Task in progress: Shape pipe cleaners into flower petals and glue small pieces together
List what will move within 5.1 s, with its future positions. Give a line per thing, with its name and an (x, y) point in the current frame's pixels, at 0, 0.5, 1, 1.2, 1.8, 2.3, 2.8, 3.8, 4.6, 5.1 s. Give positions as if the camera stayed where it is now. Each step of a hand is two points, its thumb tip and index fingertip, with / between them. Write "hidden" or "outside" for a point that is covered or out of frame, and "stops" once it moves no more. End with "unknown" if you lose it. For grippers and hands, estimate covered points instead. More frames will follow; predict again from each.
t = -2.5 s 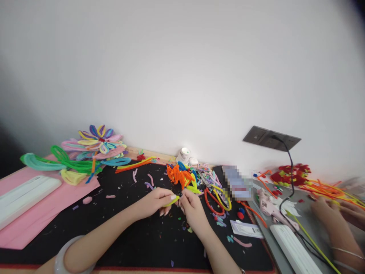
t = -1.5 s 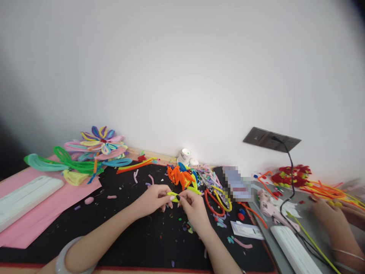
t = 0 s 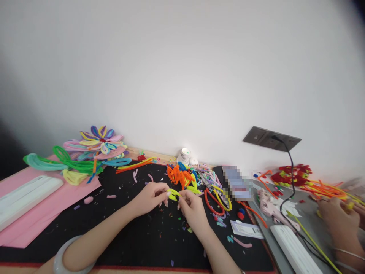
yellow pipe cleaner petal: (173, 195) (174, 194) (174, 194) (173, 194) (172, 192) (162, 185) stops
orange pipe cleaner: (133, 167) (133, 167) (133, 167) (133, 167) (133, 167) (133, 167) (143, 163) (142, 163) (139, 154) (153, 168)
orange pipe cleaner: hidden hidden hidden hidden hidden hidden hidden hidden (142, 153) (155, 171)
left hand: (173, 193)/(168, 201) (174, 192)/(166, 200) (174, 196)/(170, 199) (174, 195)/(172, 199) (171, 186)/(165, 196) (160, 171)/(157, 176) (138, 165)/(143, 164) (136, 167)/(139, 167) (137, 158)/(136, 153) (154, 164)/(152, 164)
right hand: (177, 197)/(177, 202) (179, 196)/(180, 205) (177, 196)/(178, 204) (177, 197)/(177, 208) (179, 200)/(180, 209) (182, 193)/(179, 203) (183, 193)/(179, 204) (180, 189)/(178, 204) (188, 186)/(184, 199) (181, 188)/(178, 190)

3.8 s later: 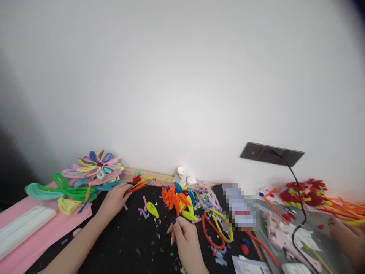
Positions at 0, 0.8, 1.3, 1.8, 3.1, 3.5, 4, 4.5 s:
orange pipe cleaner: (136, 186) (131, 178) (142, 194) (155, 204) (154, 220) (161, 228) (156, 240) (150, 254)
orange pipe cleaner: hidden (132, 178) (139, 201) (151, 227) (142, 229) stops
left hand: (131, 190)/(134, 190) (130, 182)/(131, 176) (146, 188)/(144, 188) (165, 206)/(164, 199) (162, 209)/(155, 221) (168, 236)/(154, 243) (161, 258)/(149, 261) outside
right hand: (171, 217)/(170, 235) (180, 212)/(177, 228) (173, 215)/(170, 218) (180, 209)/(179, 221) (167, 219)/(172, 224) (168, 219)/(173, 226) (162, 227)/(169, 234) (154, 239)/(164, 243)

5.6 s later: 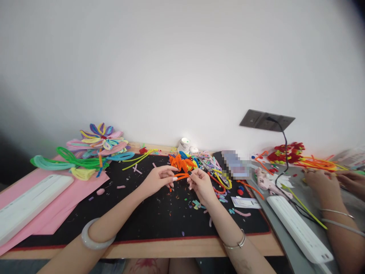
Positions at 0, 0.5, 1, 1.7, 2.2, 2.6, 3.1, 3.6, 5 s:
orange pipe cleaner: (181, 177) (179, 177) (178, 177) (178, 176) (165, 161) (164, 159) (164, 166) (165, 167) (174, 172)
orange pipe cleaner: (171, 186) (171, 186) (171, 186) (171, 186) (169, 175) (178, 169) (180, 164) (181, 165) (193, 179)
left hand: (178, 179)/(178, 173) (176, 179)/(175, 177) (177, 180)/(177, 175) (175, 171)/(174, 170) (163, 159)/(162, 157) (160, 157)/(160, 154) (165, 162)/(162, 157) (167, 163)/(164, 160) (169, 174)/(174, 167)
right hand: (187, 172)/(191, 177) (186, 174)/(190, 179) (185, 175)/(188, 179) (184, 175)/(186, 178) (176, 190)/(168, 187) (188, 175)/(186, 171) (195, 168)/(195, 166) (196, 168)/(196, 166) (186, 177)/(181, 176)

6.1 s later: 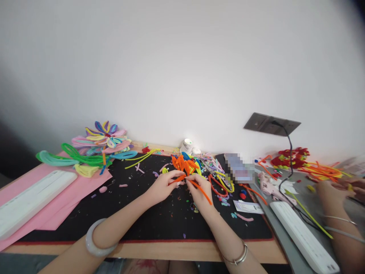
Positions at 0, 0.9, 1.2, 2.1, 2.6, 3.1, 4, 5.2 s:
orange pipe cleaner: (177, 180) (177, 176) (179, 180) (176, 182) (183, 189) (183, 184) (183, 180) (183, 177)
orange pipe cleaner: (200, 189) (195, 183) (196, 184) (193, 180) (188, 178) (188, 179) (189, 179) (191, 172)
left hand: (179, 184)/(186, 175) (176, 181)/(184, 172) (180, 183)/(186, 176) (180, 182)/(178, 184) (182, 191)/(179, 196) (181, 186)/(177, 189) (179, 181)/(182, 187) (178, 178)/(177, 188)
right hand: (188, 180)/(185, 182) (188, 179)/(187, 178) (188, 178)/(188, 181) (183, 179)/(185, 182) (185, 180)/(185, 176) (187, 176)/(189, 182) (189, 175)/(191, 178) (193, 173)/(198, 170)

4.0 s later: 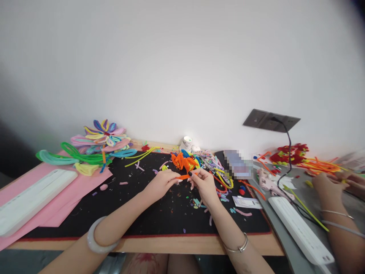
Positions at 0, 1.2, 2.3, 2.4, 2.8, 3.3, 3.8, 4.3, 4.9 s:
left hand: (178, 178)/(181, 184) (177, 175)/(177, 185) (180, 175)/(177, 185) (180, 175)/(177, 185) (180, 174)/(176, 183) (181, 176)/(177, 186) (181, 180)/(178, 190) (180, 185)/(176, 194) (183, 181)/(183, 185)
right hand: (188, 172)/(191, 175) (192, 170)/(198, 167) (191, 172)/(193, 174) (189, 174)/(190, 173) (185, 175)/(187, 177) (184, 179)/(184, 175) (181, 178)/(185, 186) (182, 180)/(189, 188) (184, 176)/(187, 177)

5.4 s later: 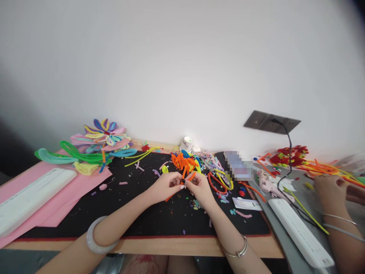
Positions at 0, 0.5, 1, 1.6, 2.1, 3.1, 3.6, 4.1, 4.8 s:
orange pipe cleaner: (174, 192) (178, 193) (180, 193) (176, 193) (176, 189) (175, 187) (175, 187) (175, 190) (179, 197)
orange pipe cleaner: (190, 177) (190, 177) (190, 176) (188, 177) (190, 173) (188, 174) (188, 175) (189, 178) (189, 187)
left hand: (184, 186)/(181, 186) (186, 187)/(182, 185) (187, 186)/(182, 184) (187, 182)/(179, 184) (186, 176)/(176, 181) (187, 178)/(181, 178) (182, 177)/(179, 180) (185, 181)/(182, 179) (186, 186)/(177, 182)

